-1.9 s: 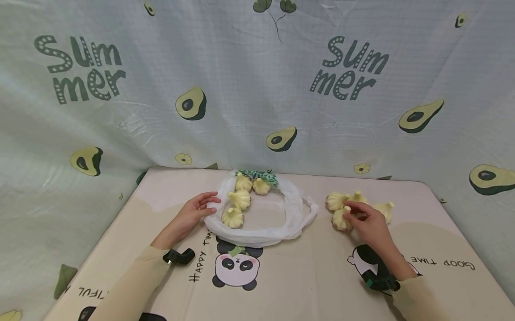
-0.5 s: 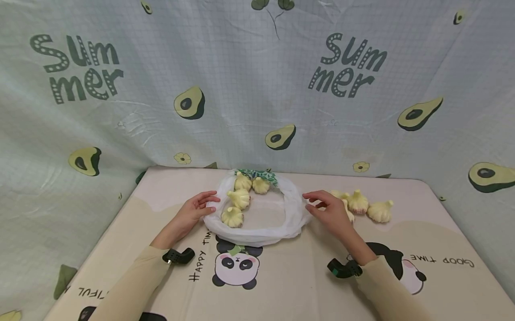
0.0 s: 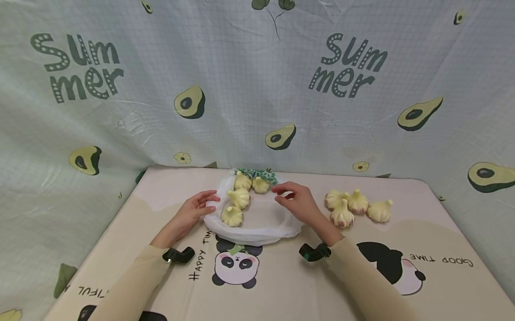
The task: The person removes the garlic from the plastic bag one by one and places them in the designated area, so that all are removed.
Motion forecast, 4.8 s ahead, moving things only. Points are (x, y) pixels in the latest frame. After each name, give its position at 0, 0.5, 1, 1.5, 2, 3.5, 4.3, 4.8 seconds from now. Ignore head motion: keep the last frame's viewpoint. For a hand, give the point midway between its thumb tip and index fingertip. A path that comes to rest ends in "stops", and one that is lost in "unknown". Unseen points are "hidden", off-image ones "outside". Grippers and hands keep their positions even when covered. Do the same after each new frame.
garlic bulb: (233, 216) (233, 216) (233, 216) (231, 217) (241, 212) (315, 214) (334, 226) (356, 235)
right hand: (270, 194) (242, 202) (226, 208) (225, 210) (236, 201) (314, 202) (333, 213) (355, 222)

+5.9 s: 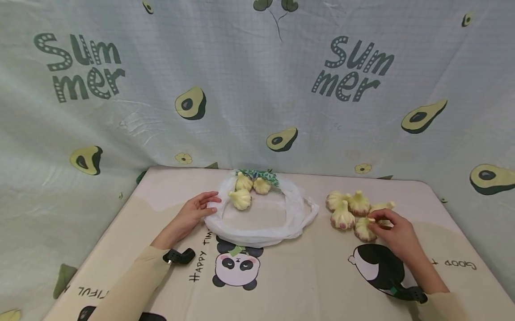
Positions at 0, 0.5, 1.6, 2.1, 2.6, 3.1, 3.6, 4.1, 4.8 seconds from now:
right hand: (365, 221) (367, 224) (359, 211) (321, 198) (281, 189) (248, 188) (236, 196) (236, 199) (234, 201)

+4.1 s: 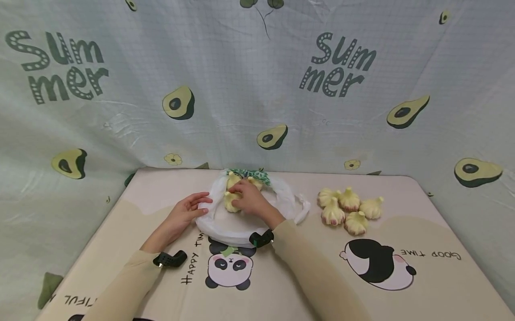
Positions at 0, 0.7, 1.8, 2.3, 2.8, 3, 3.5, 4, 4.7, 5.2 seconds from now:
garlic bulb: (233, 202) (232, 205) (245, 194) (266, 195) (300, 205) (310, 211) (323, 227) (323, 235) (326, 232) (328, 229)
right hand: (227, 198) (226, 200) (240, 189) (263, 191) (296, 200) (307, 206) (321, 224) (322, 233) (327, 224) (333, 221)

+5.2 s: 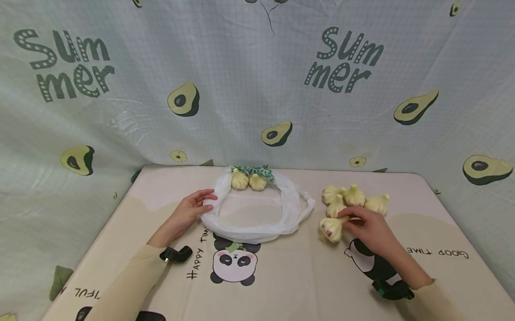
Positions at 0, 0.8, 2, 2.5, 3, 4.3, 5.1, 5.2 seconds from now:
garlic bulb: (257, 182) (257, 182) (257, 182) (257, 182) (257, 182) (255, 190) (268, 192) (273, 193)
right hand: (338, 221) (341, 226) (298, 193) (269, 184) (252, 176) (256, 183) (271, 182) (276, 183)

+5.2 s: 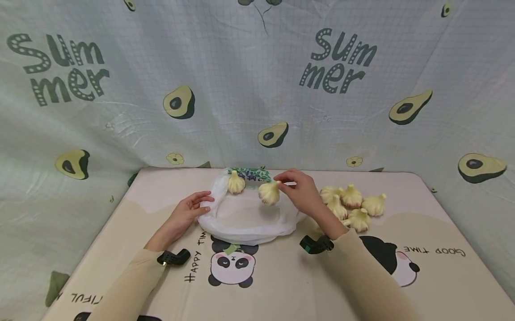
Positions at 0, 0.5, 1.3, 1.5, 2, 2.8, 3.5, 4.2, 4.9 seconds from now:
garlic bulb: (270, 193) (294, 200) (328, 222) (341, 230) (371, 236) (362, 235) (356, 235) stops
right hand: (273, 183) (298, 187) (332, 204) (343, 210) (373, 217) (364, 221) (354, 223) (353, 221) (326, 204)

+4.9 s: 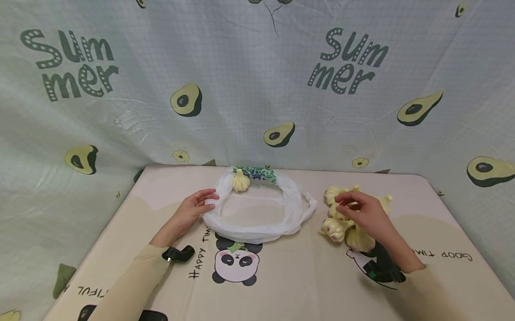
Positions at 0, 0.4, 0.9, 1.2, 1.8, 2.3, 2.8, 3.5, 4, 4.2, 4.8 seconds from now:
garlic bulb: (241, 182) (241, 182) (241, 182) (241, 182) (240, 183) (240, 186) (241, 187) (251, 187) (262, 193) (269, 194) (309, 189)
right hand: (332, 205) (306, 195) (274, 186) (256, 182) (236, 179) (237, 180) (241, 183) (251, 181) (261, 183) (268, 183) (308, 178)

